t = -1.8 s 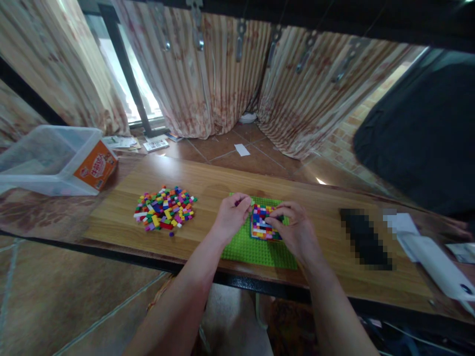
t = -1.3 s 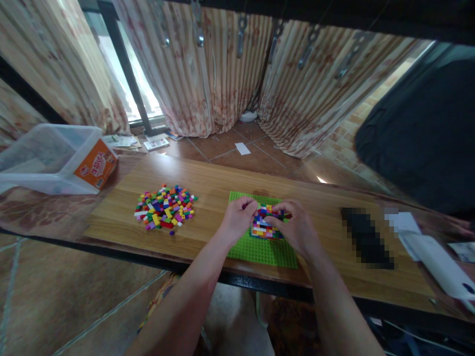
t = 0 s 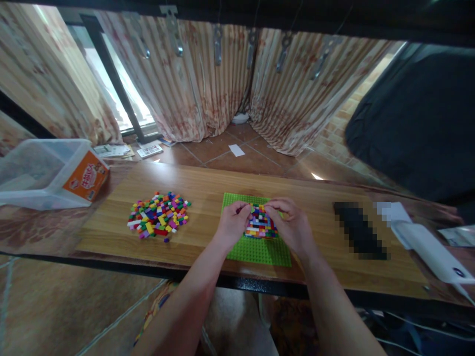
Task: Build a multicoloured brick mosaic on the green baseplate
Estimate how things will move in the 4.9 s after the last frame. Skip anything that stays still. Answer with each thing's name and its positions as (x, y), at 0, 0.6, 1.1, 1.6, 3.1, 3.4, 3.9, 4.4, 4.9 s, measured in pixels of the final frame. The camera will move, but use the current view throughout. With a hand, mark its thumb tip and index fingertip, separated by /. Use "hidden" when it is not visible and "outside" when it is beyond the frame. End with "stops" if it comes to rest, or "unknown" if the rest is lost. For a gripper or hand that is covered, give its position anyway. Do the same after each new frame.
handful of small coloured bricks: hidden hidden (251, 211) hidden (238, 212) (241, 215) (238, 217) (238, 211) (245, 214)
left hand: (253, 207)/(252, 214) (258, 209)/(259, 215) (256, 212)/(260, 213) (255, 215)/(263, 219) (232, 192)/(248, 191) (237, 194)/(254, 194) (245, 198)/(251, 197) (263, 205)/(259, 211) (267, 212)/(265, 217)
right hand: (267, 208)/(263, 209) (261, 213)/(259, 213) (273, 216)/(272, 217) (267, 217)/(267, 219) (247, 220)/(243, 216) (250, 218)/(245, 211) (261, 212)/(257, 209) (263, 210)/(262, 207) (266, 208)/(264, 215)

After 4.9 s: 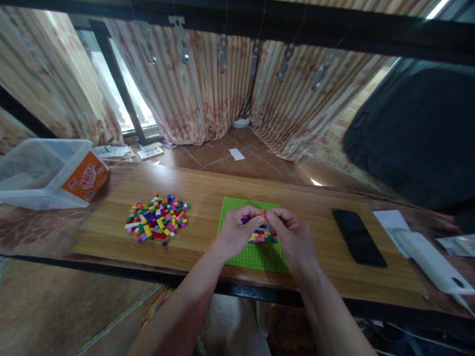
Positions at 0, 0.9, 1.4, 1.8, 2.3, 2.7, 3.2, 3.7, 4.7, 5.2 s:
small orange brick: (263, 214) (273, 222) (272, 223) (269, 224) (266, 214) (267, 214) (275, 225) (275, 225) (271, 218) hidden
left hand: (268, 218)/(265, 222) (255, 207)/(251, 214) (253, 209)/(250, 214) (257, 211)/(253, 217) (261, 214)/(260, 216) (266, 214)/(265, 216) (251, 204)/(252, 210) (249, 204)/(251, 209) (247, 203)/(250, 209) (229, 196)/(244, 196)
right hand: (267, 213)/(264, 221) (271, 224)/(271, 226) (267, 222)/(274, 221) (266, 224)/(275, 223) (272, 217)/(271, 216) (272, 219)/(270, 218) (275, 227)/(276, 227) (274, 225)/(279, 223) (268, 217)/(270, 215) (283, 208)/(278, 211)

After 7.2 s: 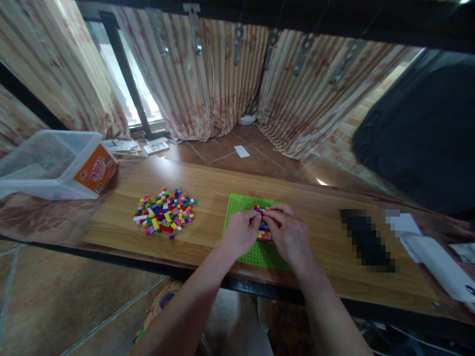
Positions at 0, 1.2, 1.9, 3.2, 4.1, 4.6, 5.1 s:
left hand: (260, 215)/(266, 228) (261, 218)/(263, 232) (240, 197)/(251, 198) (257, 214)/(259, 224) (262, 216)/(258, 232) (263, 217)/(258, 233) (236, 196)/(250, 200)
right hand: (265, 216)/(260, 215) (269, 212)/(267, 210) (275, 208)/(272, 205) (266, 219)/(263, 222) (268, 215)/(267, 217) (268, 214)/(266, 218) (270, 210)/(267, 211)

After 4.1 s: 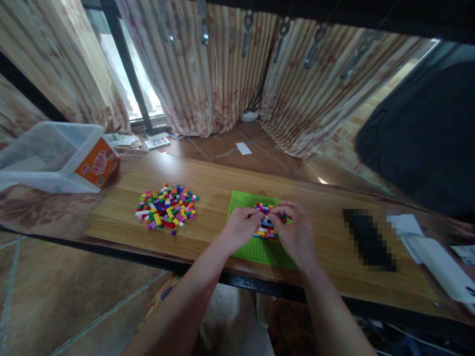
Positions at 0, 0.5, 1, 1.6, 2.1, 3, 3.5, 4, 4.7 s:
left hand: (265, 213)/(261, 230) (266, 214)/(261, 230) (239, 193)/(253, 198) (242, 192)/(261, 198) (265, 206)/(260, 213) (256, 203)/(254, 209) (255, 206)/(257, 212) stops
right hand: (271, 213)/(270, 215) (271, 212)/(269, 215) (274, 208)/(270, 209) (258, 212)/(253, 206) (263, 211)/(258, 209) (272, 211)/(267, 210) (264, 213)/(259, 215) (267, 211)/(263, 214) (263, 212)/(258, 215)

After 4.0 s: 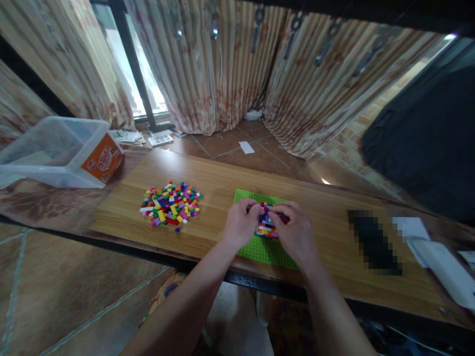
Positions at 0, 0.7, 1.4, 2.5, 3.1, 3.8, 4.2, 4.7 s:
left hand: (259, 206)/(264, 211) (258, 205)/(262, 211) (257, 204)/(260, 208) (260, 208)/(259, 222) (262, 208)/(264, 223) (263, 208)/(265, 222) (263, 208)/(264, 223) (252, 197)/(259, 205)

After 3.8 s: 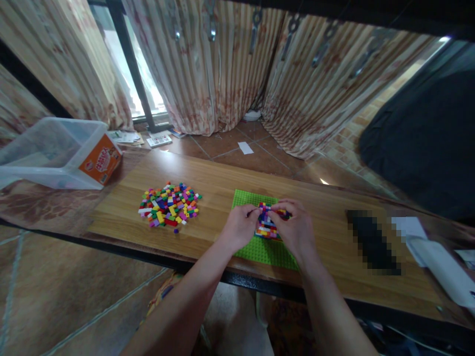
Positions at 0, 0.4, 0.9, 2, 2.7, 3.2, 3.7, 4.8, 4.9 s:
handful of small coloured bricks: hidden hidden (246, 211) (252, 222) hidden hidden hidden hidden hidden
small purple brick: hidden hidden hidden (265, 204) (267, 207) (269, 215) (266, 215) stops
left hand: (261, 208)/(263, 222) (261, 209)/(263, 224) (250, 197)/(258, 206) (263, 205)/(263, 210) (272, 210)/(265, 217) (256, 202)/(253, 209) (257, 205)/(256, 213) stops

